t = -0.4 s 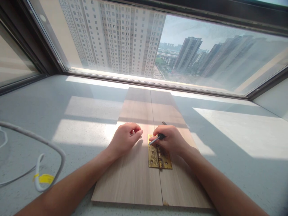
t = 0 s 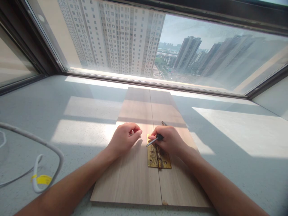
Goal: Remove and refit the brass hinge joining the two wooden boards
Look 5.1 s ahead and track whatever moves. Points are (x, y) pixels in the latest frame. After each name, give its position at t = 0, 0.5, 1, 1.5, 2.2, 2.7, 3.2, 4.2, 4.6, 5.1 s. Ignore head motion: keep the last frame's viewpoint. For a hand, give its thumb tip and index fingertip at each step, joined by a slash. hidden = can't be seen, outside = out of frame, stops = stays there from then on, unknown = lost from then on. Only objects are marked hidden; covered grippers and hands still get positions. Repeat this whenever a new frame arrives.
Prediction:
small screwdriver with dark handle: (156, 139) (161, 128) (161, 125) (159, 125) (159, 128) (159, 130) (159, 127) (155, 129) (158, 130) (155, 128)
right hand: (150, 136)/(154, 140) (160, 135)/(160, 132) (159, 125)/(161, 128) (157, 127)/(160, 129) (154, 130)/(161, 131) (161, 134)/(156, 136) (153, 129)/(153, 128) (149, 132)/(149, 135) (155, 135)/(157, 136) (150, 133)/(152, 137)

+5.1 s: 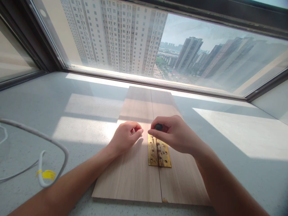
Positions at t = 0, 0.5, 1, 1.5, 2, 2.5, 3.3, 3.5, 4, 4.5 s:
small metal screw: (152, 137) (152, 139) (152, 137) (152, 137) hidden hidden (156, 142) stops
left hand: (141, 130)/(141, 135) (141, 130)/(142, 134) (141, 130)/(142, 134) (142, 130)/(141, 134) (152, 138)/(151, 124) (159, 136)/(156, 132) (159, 135)/(163, 130) (162, 135)/(161, 129) (160, 134)/(164, 132) (160, 135)/(163, 132)
right hand: (152, 132)/(154, 136) (154, 134)/(158, 135) (155, 133)/(151, 133) (157, 132)/(159, 132) (155, 132)/(167, 133) (152, 140)/(162, 136) (163, 131)/(155, 131) (165, 132)/(157, 132) (161, 132)/(156, 131) (158, 134)/(165, 133)

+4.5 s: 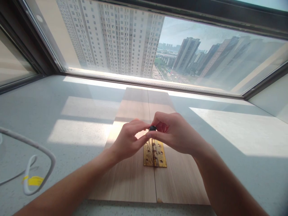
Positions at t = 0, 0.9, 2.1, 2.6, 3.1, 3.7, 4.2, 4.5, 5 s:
right hand: (150, 133)/(157, 132) (153, 132)/(141, 129) (152, 133)/(148, 132) (152, 132)/(144, 129) (151, 133)/(152, 132) (156, 133)/(147, 131) (155, 134)/(147, 131) (152, 131)/(150, 130) (153, 132)/(152, 131)

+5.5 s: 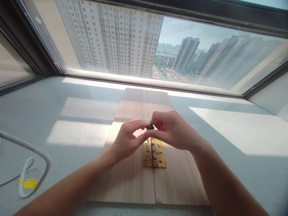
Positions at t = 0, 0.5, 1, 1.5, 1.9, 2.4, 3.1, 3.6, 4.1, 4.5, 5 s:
right hand: (146, 134)/(155, 131) (151, 136)/(148, 134) (148, 136)/(146, 131) (150, 135)/(146, 135) (146, 138)/(156, 134) (149, 135)/(144, 133) (150, 135)/(142, 134) (149, 133)/(150, 132) (150, 136)/(146, 134) (146, 138)/(157, 135) (149, 135)/(146, 134)

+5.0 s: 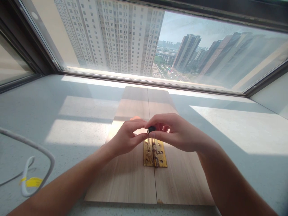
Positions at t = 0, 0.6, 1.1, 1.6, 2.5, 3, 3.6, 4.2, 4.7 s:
small screwdriver with dark handle: (151, 130) (151, 127) (154, 129) (150, 128) (152, 138) (156, 137) (156, 146) (156, 145) (157, 143)
small metal screw: (148, 140) hidden hidden hidden (151, 144) (157, 144) (156, 149) stops
left hand: (153, 134)/(158, 131) (154, 133)/(152, 132) (155, 135)/(157, 130) (154, 134)/(153, 133) (155, 131)/(140, 138) (160, 129)/(141, 136) (161, 139)/(148, 137) (157, 137)/(144, 138) (151, 135)/(144, 141)
right hand: (151, 134)/(147, 133) (147, 131)/(158, 132) (153, 134)/(154, 133) (147, 133)/(157, 133) (203, 140)/(208, 150) (203, 146)/(206, 155) (204, 144)/(208, 155) (202, 147)/(205, 156) (202, 147)/(205, 157)

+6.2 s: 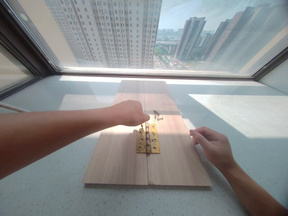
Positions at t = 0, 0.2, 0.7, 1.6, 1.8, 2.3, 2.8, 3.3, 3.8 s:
small screwdriver with dark handle: (142, 125) (142, 127) (142, 128) (142, 131) (143, 132) (143, 131) (143, 130) (143, 130) (141, 123)
left hand: (147, 119)/(136, 124) (146, 120)/(132, 122) (142, 124)/(126, 125) (148, 121)/(136, 125) (146, 124)/(136, 127) (136, 122)/(132, 130) (148, 122)/(135, 123) (146, 126)/(131, 125) (142, 127)/(136, 123)

